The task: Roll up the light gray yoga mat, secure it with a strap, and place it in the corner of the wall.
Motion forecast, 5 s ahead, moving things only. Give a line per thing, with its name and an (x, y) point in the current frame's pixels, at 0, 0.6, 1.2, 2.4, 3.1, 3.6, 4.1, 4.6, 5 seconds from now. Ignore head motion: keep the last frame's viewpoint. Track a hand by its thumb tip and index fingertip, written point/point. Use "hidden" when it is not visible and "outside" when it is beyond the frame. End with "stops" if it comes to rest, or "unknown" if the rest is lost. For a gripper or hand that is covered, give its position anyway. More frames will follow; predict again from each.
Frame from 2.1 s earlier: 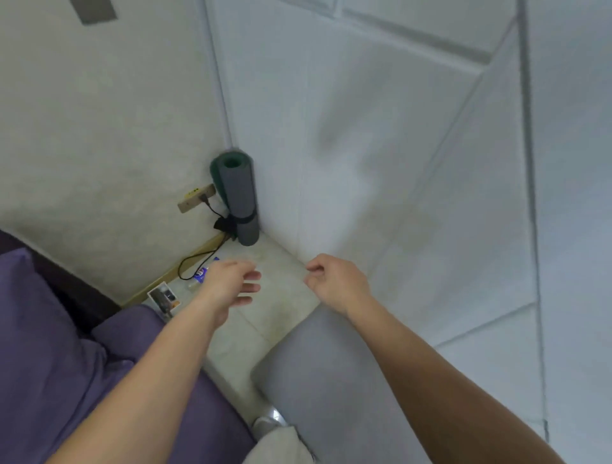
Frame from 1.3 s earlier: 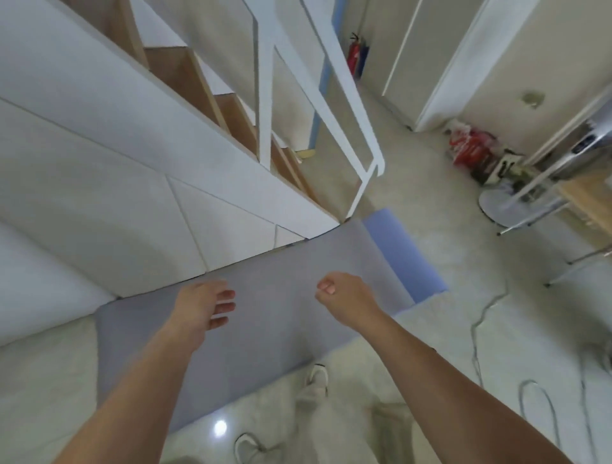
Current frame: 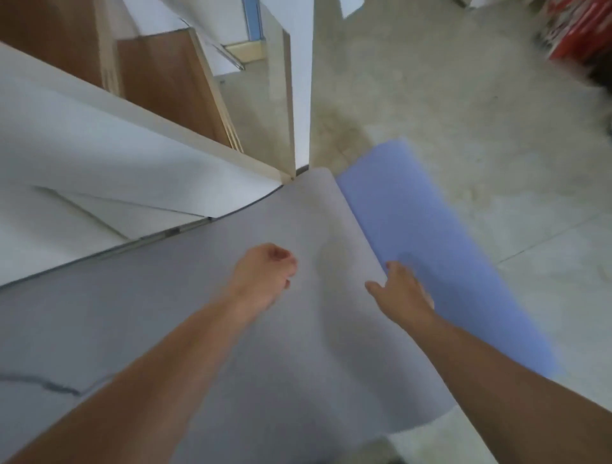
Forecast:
light gray yoga mat: (163, 311) (283, 380) hidden hidden hidden hidden hidden hidden hidden
left hand: (302, 262)/(296, 270) (292, 296)/(287, 269) unknown
right hand: (369, 282)/(389, 265) (358, 304)/(373, 281) unknown

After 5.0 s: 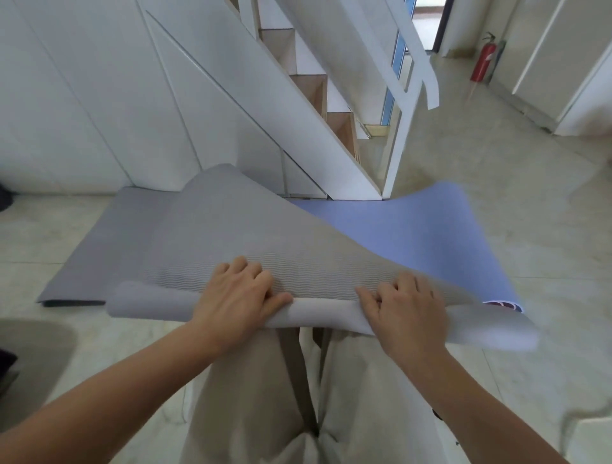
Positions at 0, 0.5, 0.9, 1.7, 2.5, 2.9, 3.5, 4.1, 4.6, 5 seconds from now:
light gray yoga mat: (282, 263) (289, 259) (290, 260) (291, 249) (291, 233) (286, 234) (287, 268) (290, 239) (299, 220) (306, 247)
left hand: (288, 294)/(260, 299) (290, 299)/(270, 291) (286, 292)/(277, 271) (272, 277)/(259, 244) (274, 257)/(261, 231) (244, 254)/(241, 243) (276, 306)/(259, 283) (286, 256)/(267, 232) (288, 217)/(270, 229) (292, 247)/(273, 254)
right hand: (363, 287)/(385, 310) (362, 268)/(385, 290) (361, 253)/(382, 268) (356, 250)/(372, 248) (359, 247)/(373, 241) (340, 235)/(356, 229) (345, 244)/(365, 258) (334, 220)/(356, 243) (332, 243)/(343, 225) (348, 274)/(352, 249)

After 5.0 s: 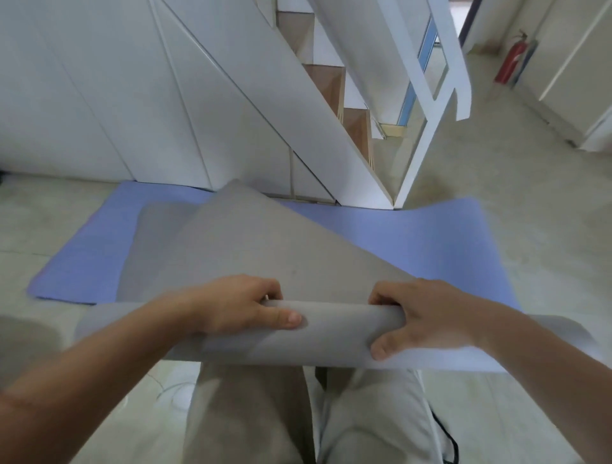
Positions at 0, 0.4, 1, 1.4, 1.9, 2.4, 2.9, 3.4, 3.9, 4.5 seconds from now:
light gray yoga mat: (320, 311) (331, 395) (323, 410) (332, 370) (335, 323) (336, 382) (323, 388) (332, 353) (315, 394) (344, 389)
left hand: (305, 317)/(279, 310) (321, 411)/(287, 390) outside/(280, 416) (321, 371)/(297, 344) (320, 329)/(287, 304) (305, 446)/(293, 372) outside/(297, 365) (299, 383)/(290, 341) (280, 441)/(324, 357) (291, 453)/(330, 356)
right hand: (371, 356)/(375, 315) (396, 446)/(402, 403) (392, 425)/(404, 409) (369, 432)/(394, 358) (377, 379)/(374, 291) (407, 455)/(388, 367) (410, 433)/(414, 374) (372, 401)/(365, 318) outside/(368, 394) outside/(383, 371)

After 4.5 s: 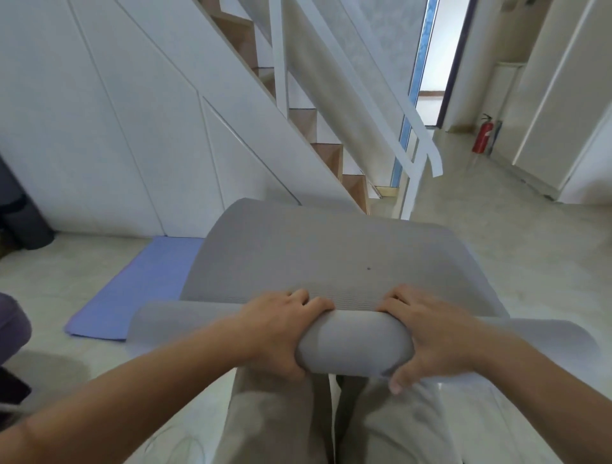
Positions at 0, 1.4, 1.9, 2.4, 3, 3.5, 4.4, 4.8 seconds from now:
light gray yoga mat: (344, 325) (354, 283) (358, 300) (352, 273) (344, 302) (343, 298) (338, 311) (340, 328)
left hand: (309, 370)/(334, 306) (325, 307)/(333, 284) (329, 342)/(339, 291) (323, 312)/(341, 254) (302, 324)/(323, 300) (329, 354)/(342, 275) (307, 361)/(332, 277) (300, 344)/(321, 318)
right hand: (389, 388)/(372, 318) (396, 318)/(376, 270) (393, 307)/(378, 284) (389, 298)/(375, 265) (383, 334)/(361, 268) (385, 326)/(363, 281) (377, 332)/(351, 288) (386, 363)/(350, 288)

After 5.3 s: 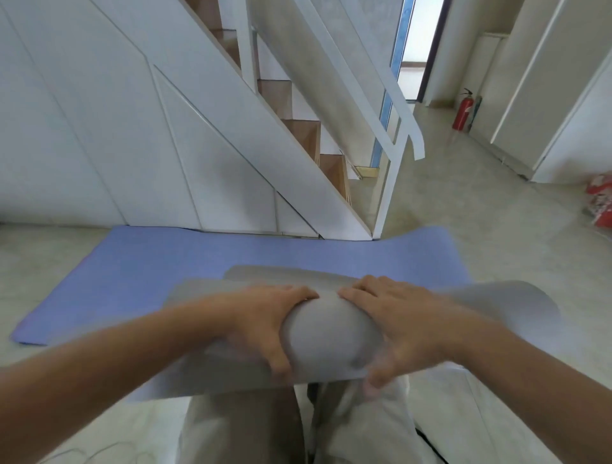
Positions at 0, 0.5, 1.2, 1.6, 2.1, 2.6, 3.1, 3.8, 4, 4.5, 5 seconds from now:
light gray yoga mat: (320, 335) (305, 341) (319, 347) (302, 345) (307, 314) (322, 311) (338, 327) (317, 330) (312, 319) (318, 305) (325, 289)
left hand: (291, 377)/(322, 300) (286, 377)/(308, 302) (295, 400)/(317, 321) (301, 261)/(296, 235) (339, 260)/(331, 254) (296, 356)/(325, 278) (298, 342)/(318, 299) (283, 340)/(309, 317) (303, 299)/(309, 301) (329, 260)/(310, 255) (342, 305)/(324, 269)
right hand: (363, 384)/(335, 289) (360, 384)/(336, 295) (392, 418)/(354, 304) (374, 395)/(345, 309) (355, 344)/(326, 281) (361, 338)/(337, 287) (369, 370)/(341, 301) (357, 379)/(327, 275) (352, 349)/(327, 275) (347, 323)/(334, 270) (343, 287)/(351, 250)

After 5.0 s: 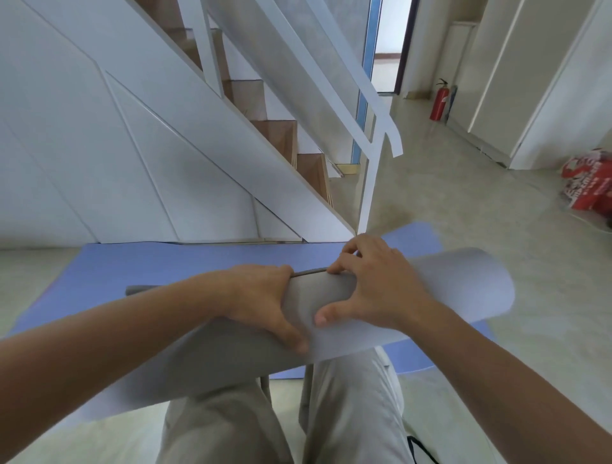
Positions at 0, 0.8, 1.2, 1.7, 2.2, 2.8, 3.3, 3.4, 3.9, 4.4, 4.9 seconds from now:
light gray yoga mat: (296, 320) (291, 187) (274, 210) (258, 203) (268, 231) (273, 230) (267, 225) (266, 222) (268, 223) (270, 224) (263, 220)
left hand: (314, 342)/(297, 294) (288, 229)/(261, 199) (278, 260)/(253, 238) (248, 223)/(238, 205) (270, 261)/(253, 245) (281, 268)/(262, 253) (255, 161)/(255, 157) (258, 172)/(257, 162) (255, 172)/(257, 166) (241, 173)/(254, 179) (221, 163)/(227, 174)
right hand: (315, 320)/(325, 271) (322, 162)/(363, 163) (259, 225)/(280, 199) (257, 227)/(269, 201) (270, 253)/(276, 228) (250, 166)/(268, 155) (266, 162)/(260, 158) (261, 160)/(261, 162) (263, 186)/(255, 179) (267, 180)/(260, 175) (256, 162)/(257, 169)

